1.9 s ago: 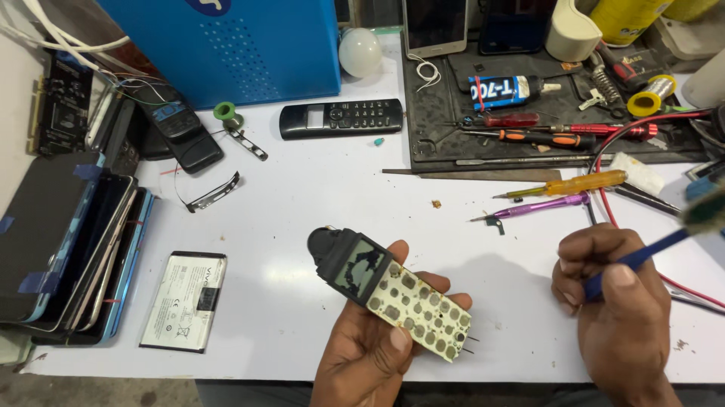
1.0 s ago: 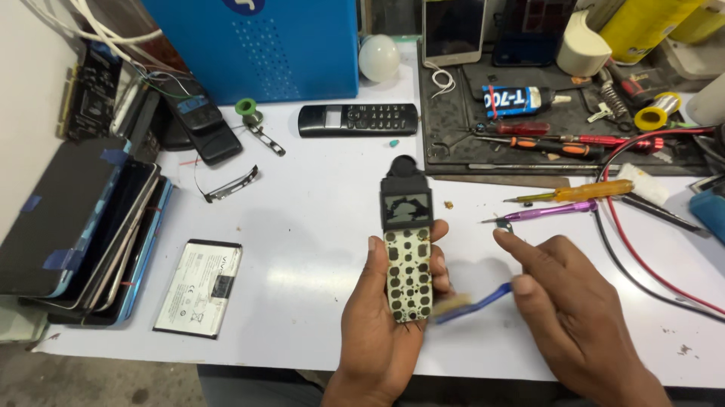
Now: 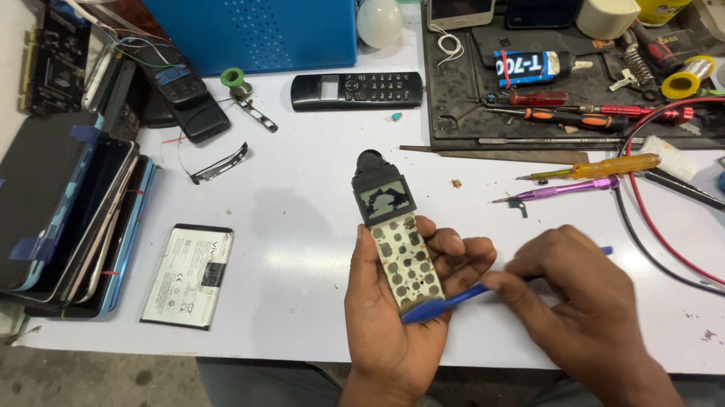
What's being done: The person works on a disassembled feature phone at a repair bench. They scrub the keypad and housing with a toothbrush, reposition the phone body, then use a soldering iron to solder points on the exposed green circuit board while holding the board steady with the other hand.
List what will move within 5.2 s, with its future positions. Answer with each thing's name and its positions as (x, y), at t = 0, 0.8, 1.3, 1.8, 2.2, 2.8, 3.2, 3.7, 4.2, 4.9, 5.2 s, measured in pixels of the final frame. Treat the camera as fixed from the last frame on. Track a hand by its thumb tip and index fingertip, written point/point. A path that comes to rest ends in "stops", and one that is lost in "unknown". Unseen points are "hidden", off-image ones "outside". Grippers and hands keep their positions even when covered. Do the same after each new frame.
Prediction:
feature phone circuit board with screen: (397, 235) (444, 244) (446, 244) (448, 247) (438, 246) (453, 251) (429, 243) (401, 244) (409, 243) (459, 256) (439, 253)
blue toothbrush: (506, 283) (525, 267) (535, 261) (550, 254) (539, 258) (543, 251) (522, 287) (545, 284) (507, 283) (556, 256) (573, 256)
left hand: (357, 230)/(427, 230) (403, 232)/(480, 216) (410, 229)/(482, 222) (413, 232)/(487, 229) (403, 230)/(474, 225) (418, 243)/(476, 227) (390, 232)/(457, 219) (364, 237)/(424, 211) (374, 234)/(432, 213) (424, 246)/(496, 230) (406, 242)/(471, 218)
right hand: (491, 284)/(515, 278) (497, 278)/(537, 257) (513, 269)/(544, 260) (531, 258)/(572, 246) (529, 263)/(552, 257) (531, 252)/(566, 243) (504, 287)/(532, 282) (525, 270)/(552, 278) (481, 299)/(512, 270) (527, 253)/(573, 249) (542, 250)/(588, 259)

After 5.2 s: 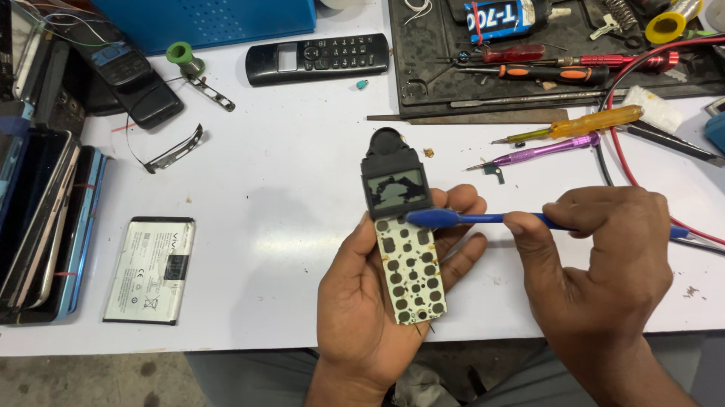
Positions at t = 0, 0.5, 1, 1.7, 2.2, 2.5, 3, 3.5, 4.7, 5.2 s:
feature phone circuit board with screen: (402, 228) (429, 231) (434, 235) (370, 228) (387, 227) (403, 232) (361, 244) (418, 234) (408, 252) (402, 246)
blue toothbrush: (544, 222) (536, 223) (530, 220) (488, 253) (481, 253) (507, 226) (560, 163) (610, 165) stops
left hand: (366, 219)/(434, 188) (387, 223)/(455, 198) (382, 225)/(468, 206) (328, 214)/(400, 194) (340, 220)/(416, 199) (346, 212)/(439, 201) (310, 254)/(354, 206) (434, 271)/(398, 199) (387, 288)/(340, 185) (387, 285)/(352, 180)
right hand: (513, 217)/(561, 223) (505, 217)/(548, 215) (510, 213)/(548, 209) (463, 265)/(494, 243) (457, 277)/(491, 238) (477, 230)/(515, 218) (571, 184)/(589, 169) (531, 262)/(534, 187) (431, 148)/(444, 146) (438, 287)/(451, 263)

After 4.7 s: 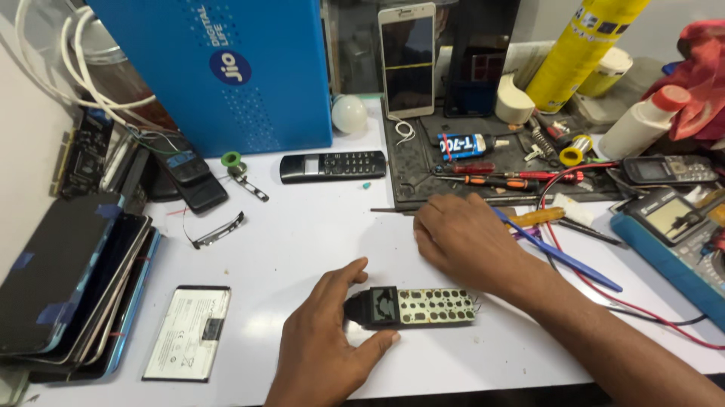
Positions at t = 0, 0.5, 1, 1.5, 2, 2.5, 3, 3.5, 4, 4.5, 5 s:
feature phone circuit board with screen: (410, 308) (403, 307) (414, 307) (417, 303) (405, 303) (432, 289) (441, 284) (448, 289) (446, 290) (448, 294) (449, 296)
left hand: (395, 337)/(362, 259) (392, 339)/(364, 257) (393, 336)/(363, 255) (396, 332)/(372, 256) (384, 336)/(361, 270) (408, 305)/(372, 258) (427, 315)/(411, 275) (437, 323)/(415, 266) (433, 303)/(423, 282) (455, 306)/(441, 279) (462, 308)/(441, 288)
right hand: (421, 234)/(430, 233) (433, 329)/(441, 313) (520, 145)/(492, 168) (502, 294)/(497, 278) (486, 324)/(488, 256) (490, 300)/(481, 262) (485, 304)/(476, 254) (491, 305)/(481, 263) (502, 286)/(494, 277) (504, 285)/(496, 280) (503, 287)/(498, 284)

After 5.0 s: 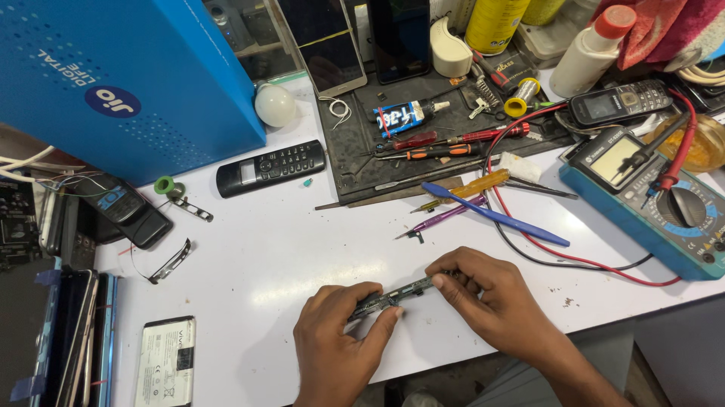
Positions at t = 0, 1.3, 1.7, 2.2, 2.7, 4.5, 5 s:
left hand: (397, 311)/(377, 293) (402, 310)/(375, 292) (374, 319)/(373, 303) (374, 335)/(350, 284) (378, 337)/(346, 278) unknown
right hand: (435, 282)/(434, 276) (436, 285)/(433, 278) (437, 298)/(429, 281) (437, 302)/(424, 267) (460, 271)/(456, 248) outside outside

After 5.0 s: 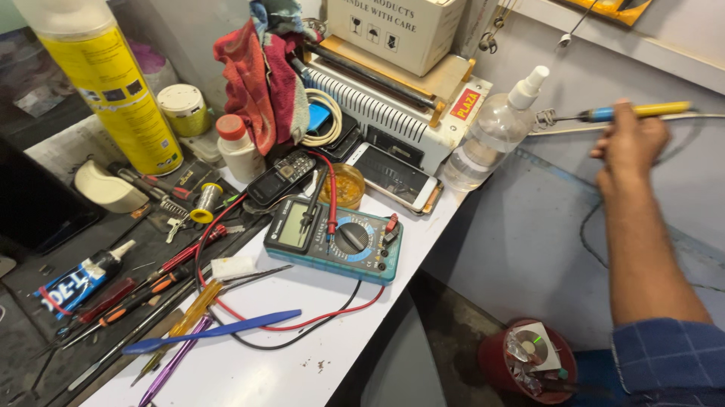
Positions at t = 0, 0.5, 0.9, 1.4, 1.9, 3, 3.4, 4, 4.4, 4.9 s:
yellow and blue soldering iron: (603, 114) (597, 235) (353, 366) (262, 387) outside outside outside outside stops
right hand: (623, 92)/(620, 111) (633, 224)/(601, 243) (396, 337)/(364, 341) (292, 379)/(292, 369) (270, 405)/(280, 376) outside/(272, 390) stops

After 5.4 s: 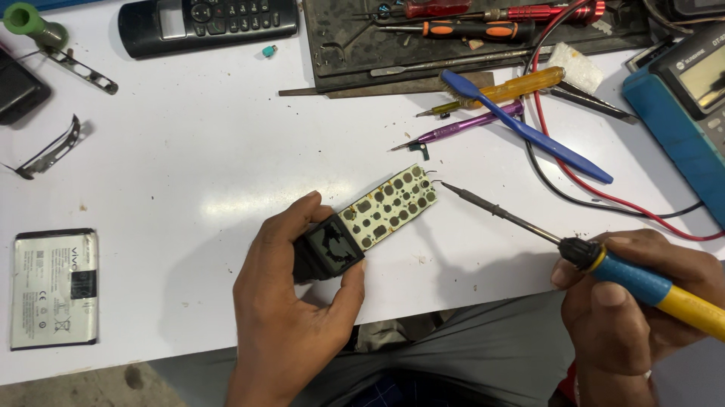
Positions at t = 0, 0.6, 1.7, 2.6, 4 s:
feature phone circuit board with screen: (361, 223) (366, 219) (350, 190) (354, 233) (348, 223)
yellow and blue soldering iron: (595, 261) (603, 256) (634, 248) (619, 249) (606, 259)
left hand: (359, 265)/(314, 196) (362, 267)/(322, 201) (356, 227)/(317, 167) (416, 274)/(396, 218) (412, 244)/(400, 214)
right hand: (615, 275)/(632, 241) (628, 275)/(634, 238) (665, 268)/(656, 245) (654, 260)/(649, 245) (644, 263)/(621, 247)

